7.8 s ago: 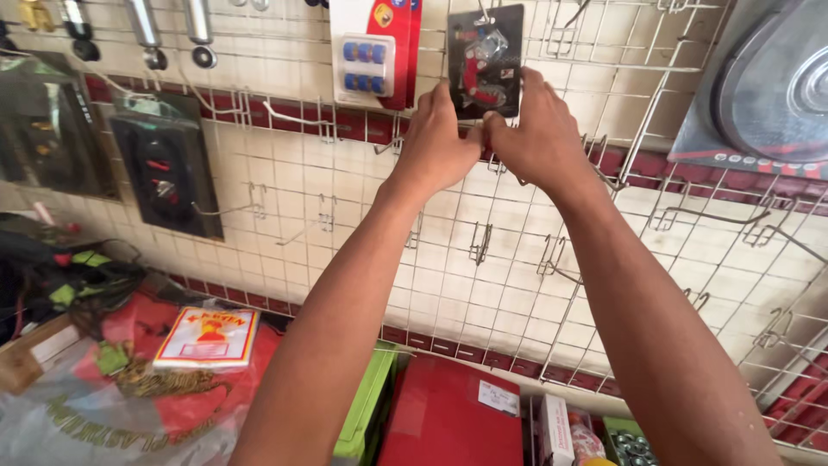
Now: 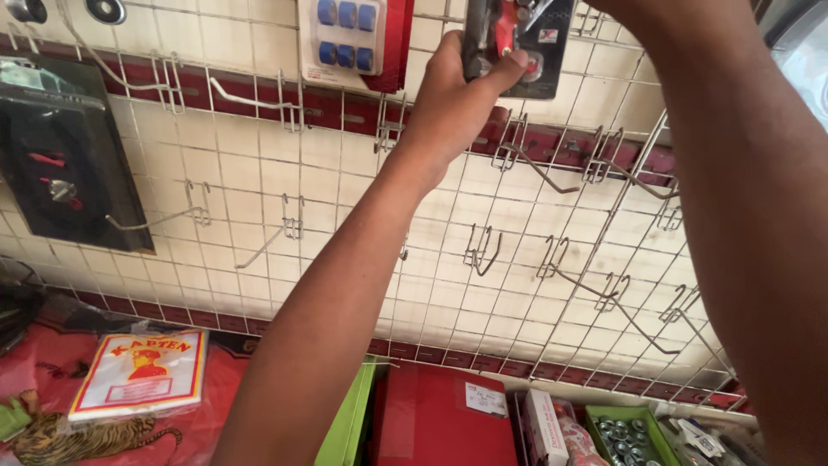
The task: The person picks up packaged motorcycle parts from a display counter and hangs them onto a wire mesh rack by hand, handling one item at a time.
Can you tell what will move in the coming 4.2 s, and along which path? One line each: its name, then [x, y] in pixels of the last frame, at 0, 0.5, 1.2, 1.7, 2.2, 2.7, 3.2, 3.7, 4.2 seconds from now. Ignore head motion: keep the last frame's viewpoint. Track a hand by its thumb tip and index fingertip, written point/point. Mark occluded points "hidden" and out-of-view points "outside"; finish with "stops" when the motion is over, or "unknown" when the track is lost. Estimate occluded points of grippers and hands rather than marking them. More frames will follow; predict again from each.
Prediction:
black blister pack with red and chrome motorcycle part: [517, 36] [522, 42] [514, 44] [535, 24] [538, 3] [539, 4] [527, 11] [551, 52] [450, 341]
left hand: [522, 56]/[504, 54] [521, 67]/[507, 62] [512, 71]/[500, 58] [528, 39]/[514, 27] [534, 7]/[518, 3] outside/[523, 1] outside/[514, 12] [534, 43]/[522, 35] [445, 383]/[421, 361]

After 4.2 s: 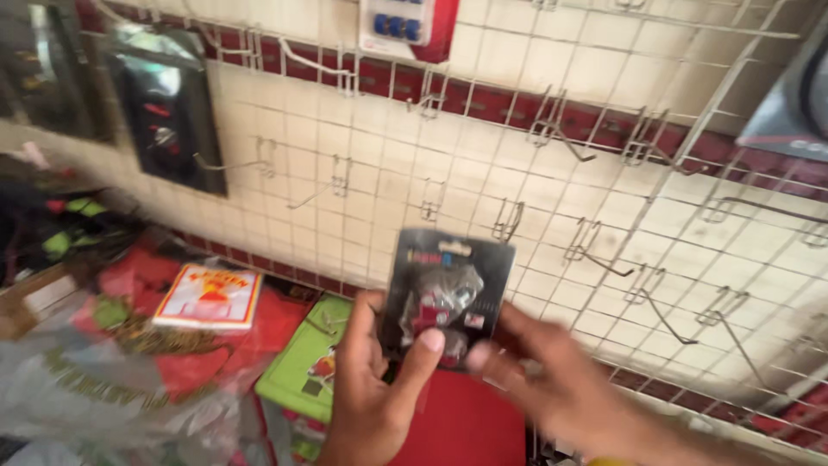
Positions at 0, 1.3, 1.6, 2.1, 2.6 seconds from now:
black blister pack with red and chrome motorcycle part: [446, 299] outside hidden hidden hidden
left hand: [433, 333]/[416, 313] outside unknown
right hand: [477, 346]/[461, 315] outside unknown

